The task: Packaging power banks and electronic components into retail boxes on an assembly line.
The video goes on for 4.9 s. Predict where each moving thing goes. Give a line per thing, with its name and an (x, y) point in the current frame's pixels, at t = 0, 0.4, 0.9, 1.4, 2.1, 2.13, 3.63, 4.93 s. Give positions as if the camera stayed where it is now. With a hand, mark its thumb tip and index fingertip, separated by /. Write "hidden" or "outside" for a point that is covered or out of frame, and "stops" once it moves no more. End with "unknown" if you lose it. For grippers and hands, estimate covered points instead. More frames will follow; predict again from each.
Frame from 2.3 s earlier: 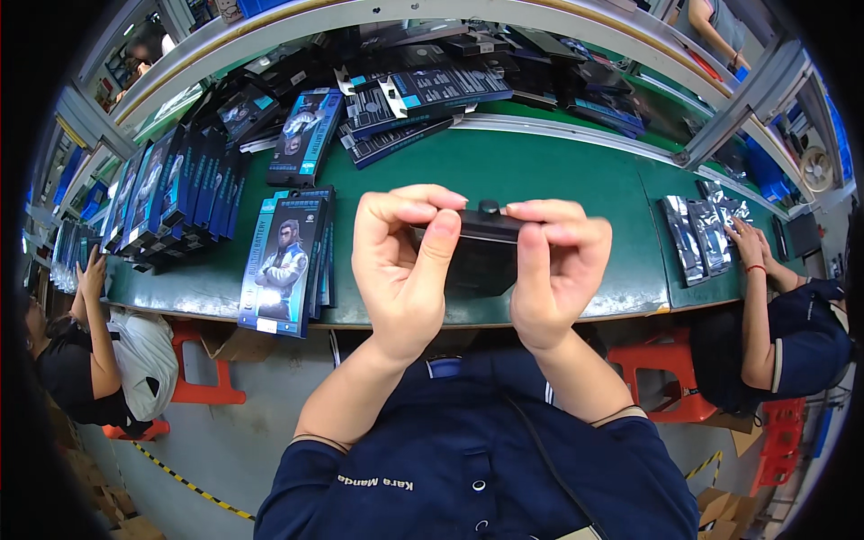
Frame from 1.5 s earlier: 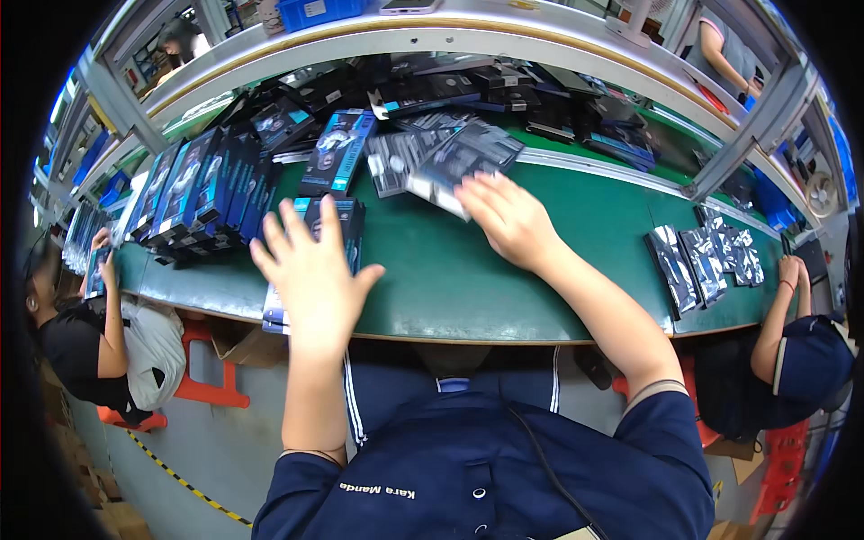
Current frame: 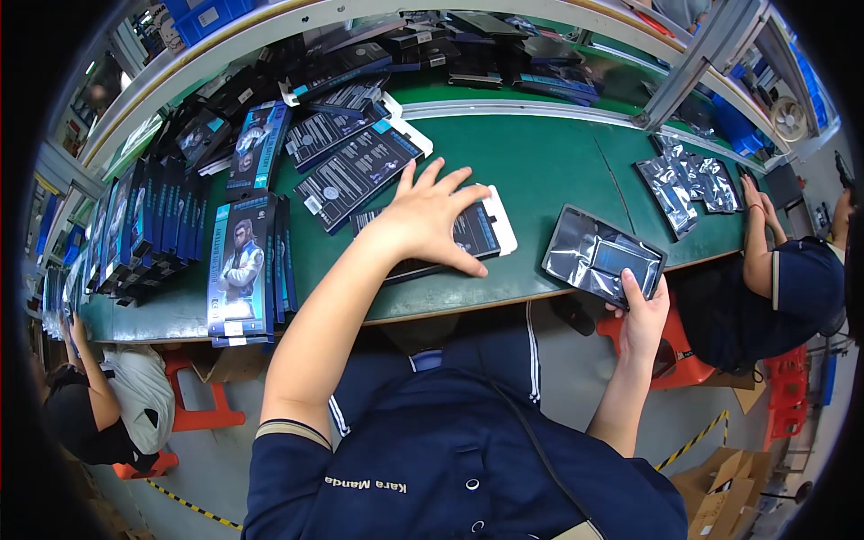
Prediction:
blue and black retail box: (432, 240) (479, 250) (424, 293) (400, 241) (401, 234) (404, 240) (229, 274) (229, 274)
blue and black retail box: (358, 173) (358, 173) (358, 173) (358, 173) (358, 173) (358, 173) (487, 261) (450, 271)
black tray with foil-bagged battery: (603, 258) (593, 247) (573, 232) (401, 221) hidden hidden hidden hidden
black tray with foil-bagged battery: (667, 196) (667, 196) (667, 196) (667, 196) (667, 196) (667, 196) (629, 253) (521, 216)
left hand: (474, 275)/(484, 191) (494, 302)/(486, 177) (481, 339)/(439, 152) (521, 284)/(385, 186) (419, 264)/(374, 223) (420, 279)/(375, 221) (491, 307)/(487, 194) (513, 300)/(416, 141)
right hand: (628, 266)/(633, 264) (628, 255)/(623, 231) (620, 243)/(667, 163) (484, 264)/(484, 222) (442, 250)/(492, 227) (434, 258)/(486, 232) (660, 258)/(660, 242) (547, 225)/(569, 130)

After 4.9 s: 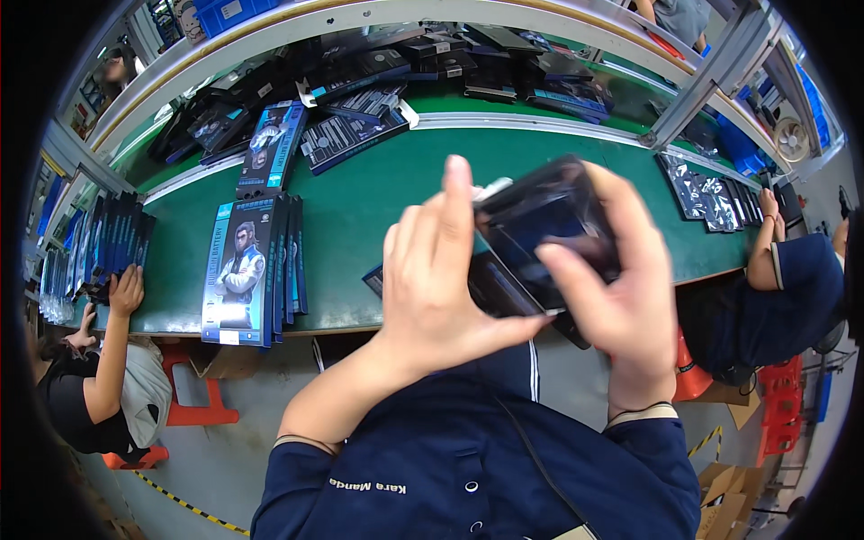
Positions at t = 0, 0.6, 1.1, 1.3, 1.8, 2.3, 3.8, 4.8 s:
blue and black retail box: (479, 281) (454, 242) (456, 237) (441, 256) (232, 275) stops
blue and black retail box: (351, 136) (351, 136) (351, 136) (351, 136) (374, 192) (390, 203) (461, 240) (443, 245)
black tray with foil-bagged battery: (547, 232) (469, 245) hidden hidden hidden hidden hidden hidden
black tray with foil-bagged battery: (682, 186) (682, 186) (682, 186) (682, 186) (682, 186) (641, 203) (440, 206) hidden
left hand: (526, 311)/(449, 153) (505, 298)/(416, 238) (438, 249)/(404, 208) (462, 332)/(418, 198) (365, 254)/(319, 199) (441, 218)/(409, 170) (529, 295)/(397, 169) (430, 262)/(389, 207)
right hand: (566, 241)/(592, 152) (524, 229)/(504, 194) (475, 250)/(516, 226) (457, 188)/(448, 160) (398, 252)/(385, 216) (643, 224)/(663, 218) (510, 265)/(506, 231) (447, 258)/(508, 227)

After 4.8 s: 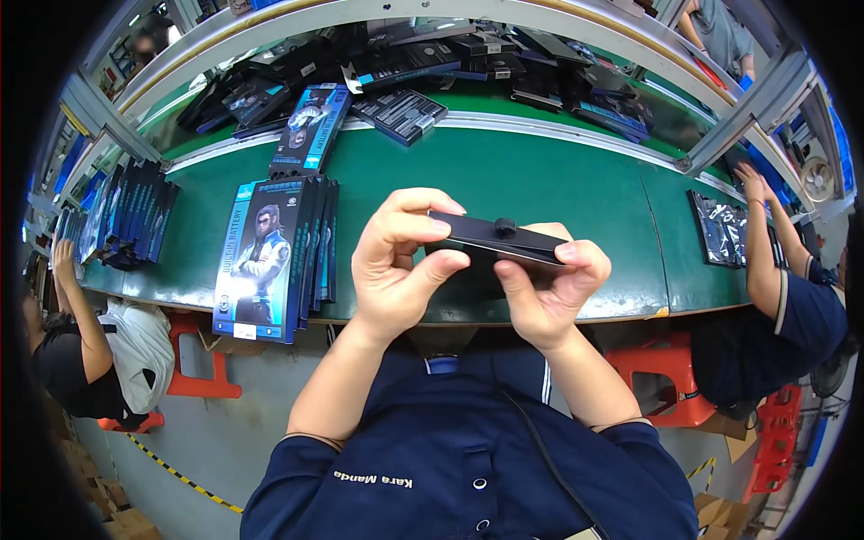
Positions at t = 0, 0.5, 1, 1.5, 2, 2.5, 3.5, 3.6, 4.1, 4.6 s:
blue and black retail box: (493, 250) (345, 300) (243, 240) (253, 229) (253, 229) (253, 229) (253, 229) (253, 229) (253, 229) hidden
blue and black retail box: (401, 115) (401, 115) (396, 123) (455, 268) (470, 276) (514, 315) (502, 238) (506, 249) (499, 229) (243, 223)
black tray with foil-bagged battery: (713, 228) (713, 228) (713, 228) (712, 229) (665, 316) (595, 272) (527, 231) hidden hidden hidden
left hand: (475, 265)/(442, 204) (372, 421)/(409, 299) (280, 256)/(227, 207) (463, 308)/(485, 245) (485, 323)/(496, 237) (521, 353)/(540, 205) (531, 292)/(460, 222) (489, 241)/(439, 198) (482, 242)/(447, 198) (293, 279)/(223, 195)
right hand: (492, 263)/(556, 239) (378, 168)/(391, 139) (409, 180)/(422, 136) (683, 228)/(698, 224) (687, 312)/(696, 306) (626, 262)/(622, 239) (558, 238)/(559, 196) (539, 245)/(550, 220) (502, 247)/(556, 226) (358, 333)/(354, 274)

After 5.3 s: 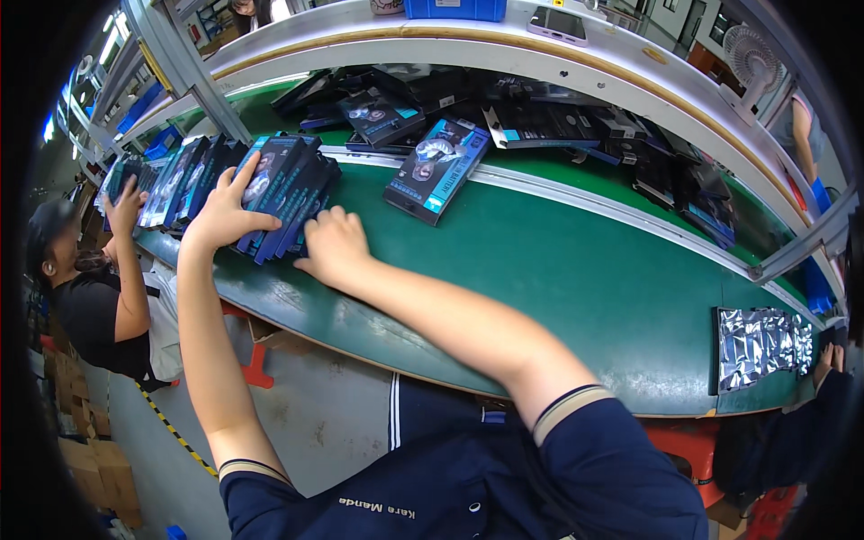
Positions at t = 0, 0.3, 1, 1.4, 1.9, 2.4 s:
blue and black retail box: (437, 167) (463, 205) (571, 347) (595, 353) (617, 406) (608, 364)
black tray with foil-bagged battery: (730, 350) (730, 350) (704, 381) (719, 399) (691, 365) (718, 371)
left hand: (271, 227)/(257, 152) (378, 270)/(388, 186) (570, 389)/(611, 333) (595, 395)/(633, 324) (602, 439)/(661, 327) (617, 395)/(663, 278)
right hand: (307, 265)/(321, 231) (445, 269)/(446, 224) (707, 397)/(720, 401) (720, 423)/(756, 414) (703, 376)/(738, 340) (712, 358)/(763, 299)

